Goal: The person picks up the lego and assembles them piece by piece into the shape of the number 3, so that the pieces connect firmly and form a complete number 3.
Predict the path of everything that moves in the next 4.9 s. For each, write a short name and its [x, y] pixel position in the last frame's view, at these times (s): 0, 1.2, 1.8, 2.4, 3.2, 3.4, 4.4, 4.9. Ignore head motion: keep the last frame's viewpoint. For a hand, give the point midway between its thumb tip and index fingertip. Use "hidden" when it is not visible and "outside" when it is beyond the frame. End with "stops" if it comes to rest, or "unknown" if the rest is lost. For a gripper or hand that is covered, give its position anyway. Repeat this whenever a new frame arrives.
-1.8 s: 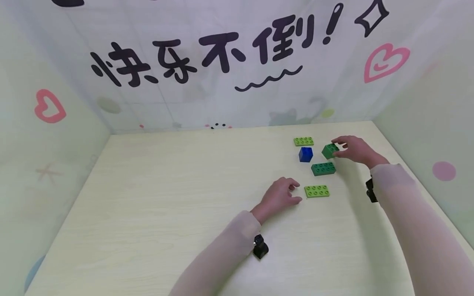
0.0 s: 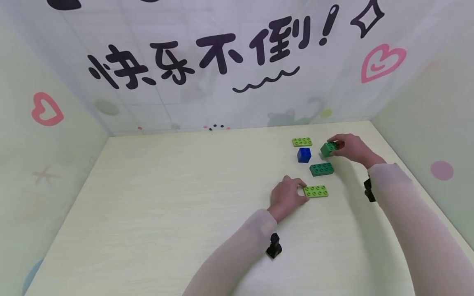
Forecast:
green square lego brick: [329, 149] [334, 161] [331, 172] [329, 183] [326, 186] stops
right hand: [322, 148] [328, 160] [326, 172] [324, 183] [321, 186] stops

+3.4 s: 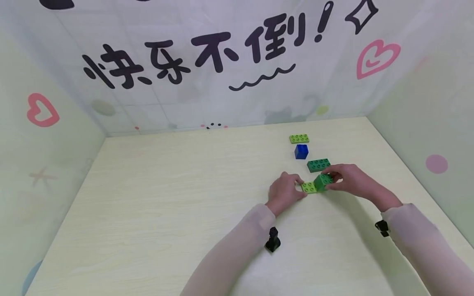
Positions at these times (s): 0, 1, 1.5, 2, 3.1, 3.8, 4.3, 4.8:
right hand: [318, 182] [317, 182] [316, 182] [316, 182] [315, 181] [321, 172] [324, 165] [320, 163]

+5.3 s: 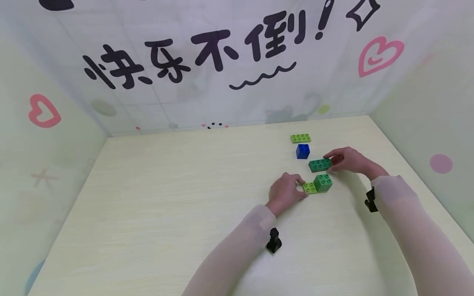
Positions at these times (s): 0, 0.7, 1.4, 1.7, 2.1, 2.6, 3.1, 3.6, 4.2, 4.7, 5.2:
dark green long lego brick: [321, 164] [321, 164] [321, 164] [322, 163] [323, 161] [323, 159] [321, 162] [319, 166] [318, 172] [318, 174] [318, 176]
right hand: [319, 164] [318, 163] [319, 163] [321, 162] [322, 161] [322, 159] [320, 162] [318, 167] [318, 173] stops

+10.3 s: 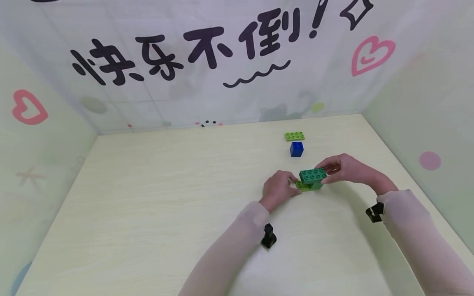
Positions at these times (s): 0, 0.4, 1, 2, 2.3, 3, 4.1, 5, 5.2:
right hand: [312, 176] [313, 172] [313, 164] [306, 148] [302, 144] [293, 143] [289, 147] [297, 144] [299, 143]

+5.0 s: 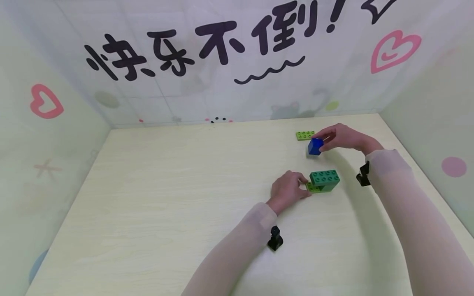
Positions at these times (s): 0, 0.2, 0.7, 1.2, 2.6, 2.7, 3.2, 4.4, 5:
blue square lego brick: [315, 146] [318, 147] [323, 146] [326, 150] [333, 163] [333, 164] [337, 168] [336, 171] [336, 172]
right hand: [309, 144] [311, 143] [316, 144] [319, 148] [325, 161] [325, 162] [329, 166] [327, 169] [327, 170]

